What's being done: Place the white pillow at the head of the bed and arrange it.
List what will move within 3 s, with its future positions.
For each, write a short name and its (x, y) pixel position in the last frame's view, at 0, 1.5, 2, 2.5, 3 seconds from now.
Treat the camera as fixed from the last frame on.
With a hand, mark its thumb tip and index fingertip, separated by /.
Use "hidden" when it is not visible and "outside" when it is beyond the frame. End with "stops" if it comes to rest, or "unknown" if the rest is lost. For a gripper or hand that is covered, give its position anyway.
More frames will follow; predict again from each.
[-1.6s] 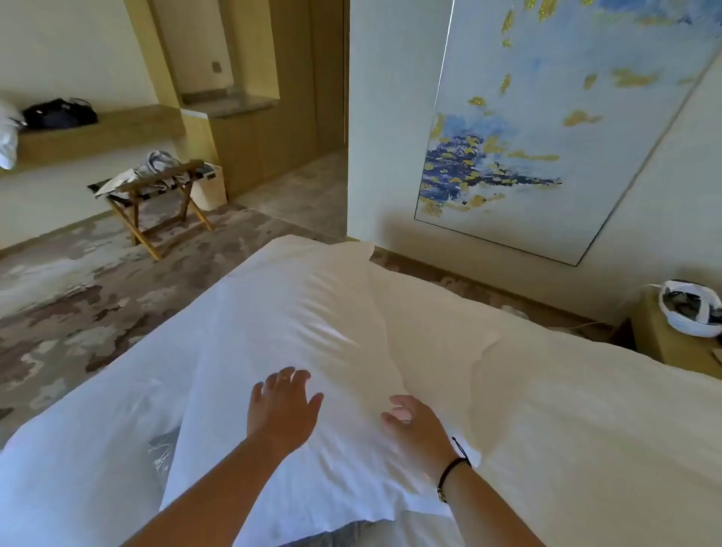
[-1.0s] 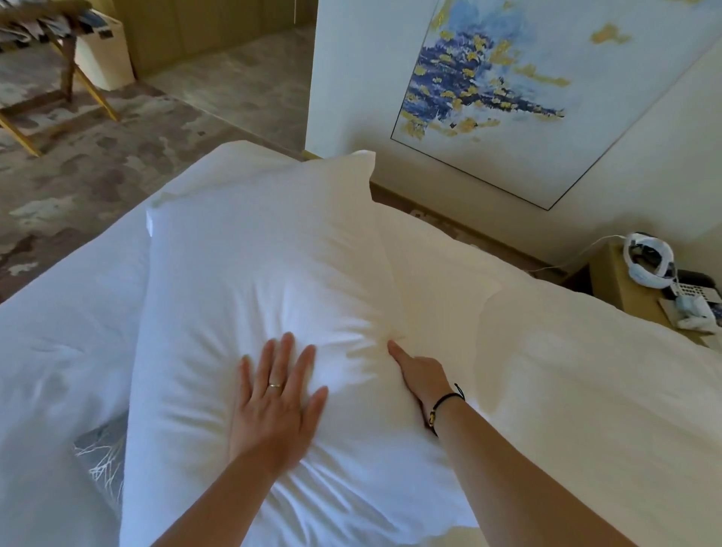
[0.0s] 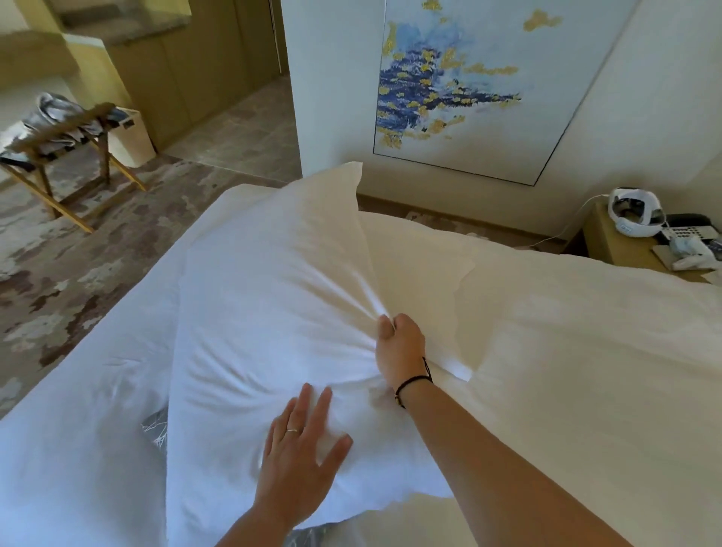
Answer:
large white pillow: (288, 355) outside outside outside outside
left hand: (346, 443)/(325, 390) (641, 518)/(626, 499) outside outside outside
right hand: (387, 317)/(393, 339) outside outside outside outside

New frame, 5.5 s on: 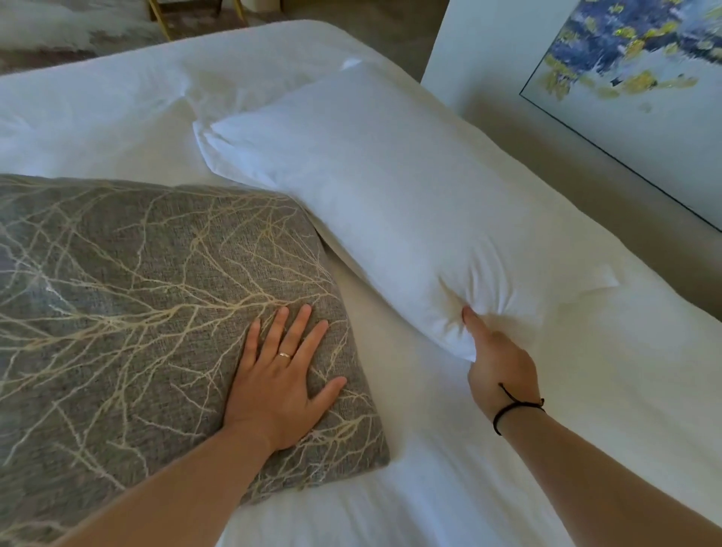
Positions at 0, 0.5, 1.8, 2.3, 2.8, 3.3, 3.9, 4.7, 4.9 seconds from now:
smaller white pillow: (400, 203) (447, 260) hidden hidden hidden hidden hidden hidden hidden
left hand: (338, 375)/(320, 320) (338, 419)/(307, 325) unknown
right hand: (488, 357)/(469, 306) (469, 479)/(451, 445) unknown

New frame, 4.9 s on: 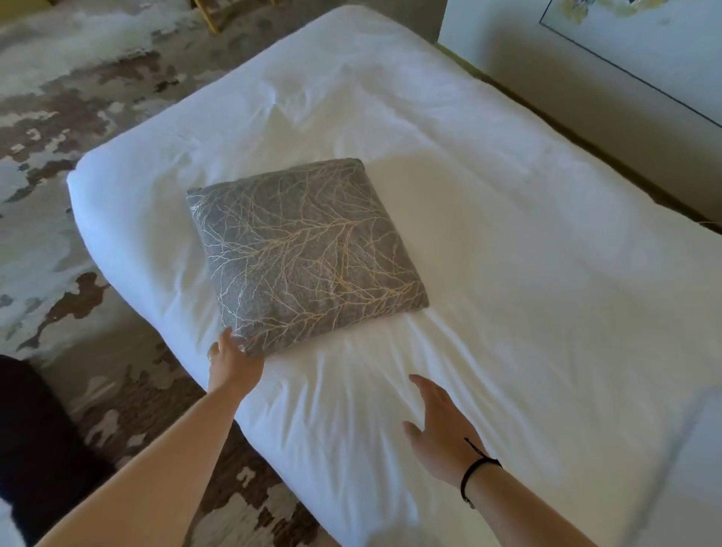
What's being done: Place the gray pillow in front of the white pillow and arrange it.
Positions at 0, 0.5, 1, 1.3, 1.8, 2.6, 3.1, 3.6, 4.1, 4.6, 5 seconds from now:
smaller white pillow: (688, 485) (688, 485) (688, 485) (688, 485) (688, 485) (688, 485) outside outside outside stops
gray branch-patterned pillow: (302, 250) (305, 250) (361, 310) (438, 335) outside outside outside outside stops
left hand: (262, 348)/(230, 327) (279, 355)/(278, 337) (452, 428)/(450, 417) (467, 446)/(450, 364) outside outside outside outside outside outside outside
right hand: (409, 419)/(413, 371) (385, 390)/(396, 367) (433, 383)/(432, 394) (541, 359)/(588, 411) outside outside outside outside outside outside outside

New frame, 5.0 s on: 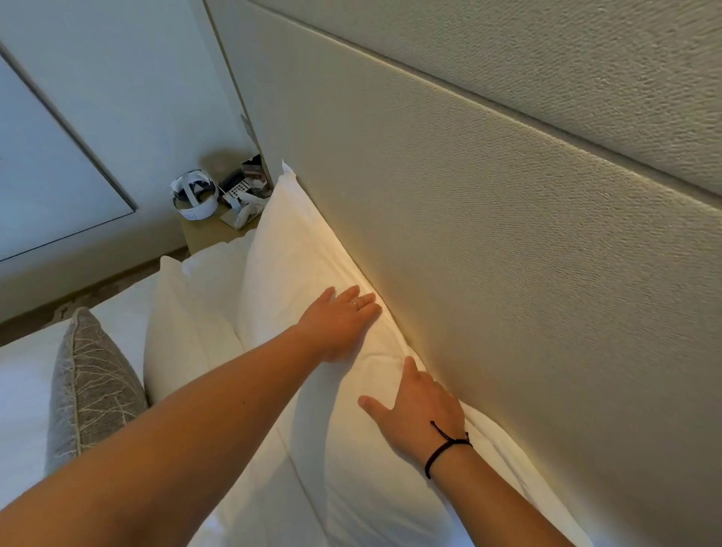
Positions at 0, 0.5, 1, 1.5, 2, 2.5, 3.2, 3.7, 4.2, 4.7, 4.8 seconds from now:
large white pillow: (350, 389) (353, 393) (335, 383) (344, 400) (349, 414) (341, 402) (328, 357) (315, 328) (315, 309) (316, 315) (315, 318)
left hand: (355, 332)/(377, 304) (336, 331)/(334, 333) (296, 282)/(302, 284) (381, 360)/(401, 348) (405, 354)/(401, 356) (394, 328)/(396, 323) (373, 297)/(378, 290) (301, 241)/(312, 232) (296, 174)/(300, 180) (330, 234)/(320, 218) (343, 248)/(335, 240)
right hand: (361, 393)/(409, 353) (373, 412)/(418, 420) (364, 393)/(379, 407) (435, 413)/(453, 411) outside outside (381, 325)/(367, 318) (347, 288)/(333, 287) (370, 282)/(349, 279) (381, 311)/(366, 310) (370, 311)/(365, 316)

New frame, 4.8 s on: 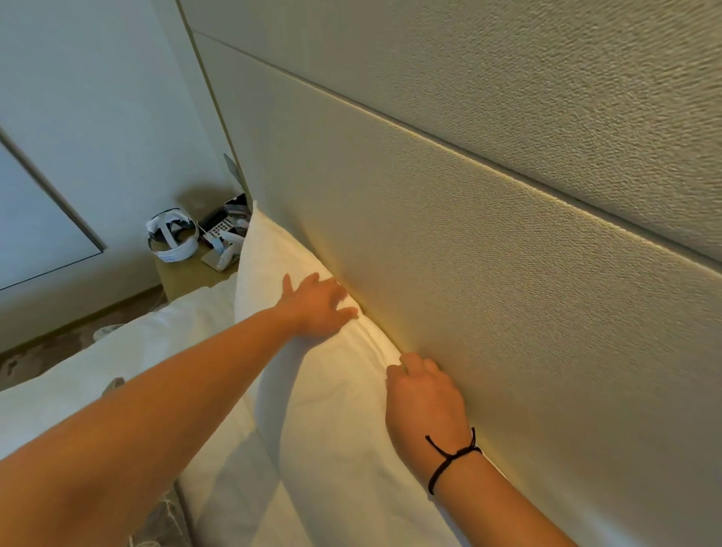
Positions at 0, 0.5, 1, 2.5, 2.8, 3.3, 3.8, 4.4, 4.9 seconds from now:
large white pillow: (338, 400) (354, 419) (369, 428) (379, 445) stops
smaller white pillow: (231, 479) (231, 479) (231, 479) outside outside outside outside outside (224, 523)
left hand: (356, 308)/(344, 296) (336, 360)/(350, 349) (330, 333)/(338, 324) (201, 489)/(208, 490) (226, 519)/(253, 499) (265, 533)/(263, 529) (278, 528)/(282, 522) (239, 473)/(258, 469) (222, 434)/(234, 428)
right hand: (400, 387)/(393, 392) (403, 458)/(412, 468) (438, 434)/(449, 466) outside outside outside outside outside (251, 476)/(237, 462)

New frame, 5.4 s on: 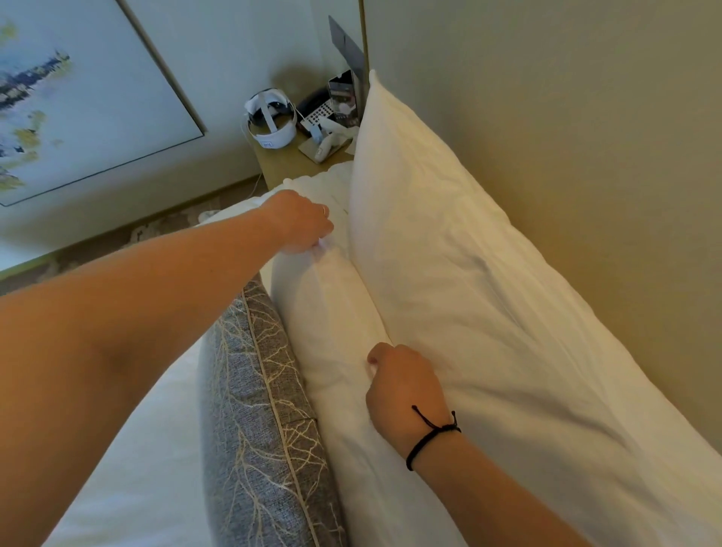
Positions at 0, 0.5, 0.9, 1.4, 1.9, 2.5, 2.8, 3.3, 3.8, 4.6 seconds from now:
smaller white pillow: (344, 372) (348, 362) (349, 361) (378, 429) (388, 467) (387, 494) (352, 429) (352, 429) (352, 429) (431, 482)
gray branch-patterned pillow: (265, 423) (265, 423) (265, 423) (265, 423) (265, 423) (265, 423) (276, 427) (287, 419) (329, 387) (296, 389)
left hand: (318, 236)/(321, 231) (345, 234)/(346, 225) (323, 245)/(318, 221) (349, 411)/(387, 381) (369, 390)/(383, 393) (371, 408)/(356, 369) (227, 444)/(216, 412) (212, 456)/(208, 446) (281, 397)/(301, 391) outside/(323, 462)
right hand: (387, 373)/(372, 361) (384, 372)/(376, 367) (347, 432)/(378, 376) outside/(454, 510) outside outside outside/(250, 501) outside/(268, 511) (330, 510)/(348, 483) outside

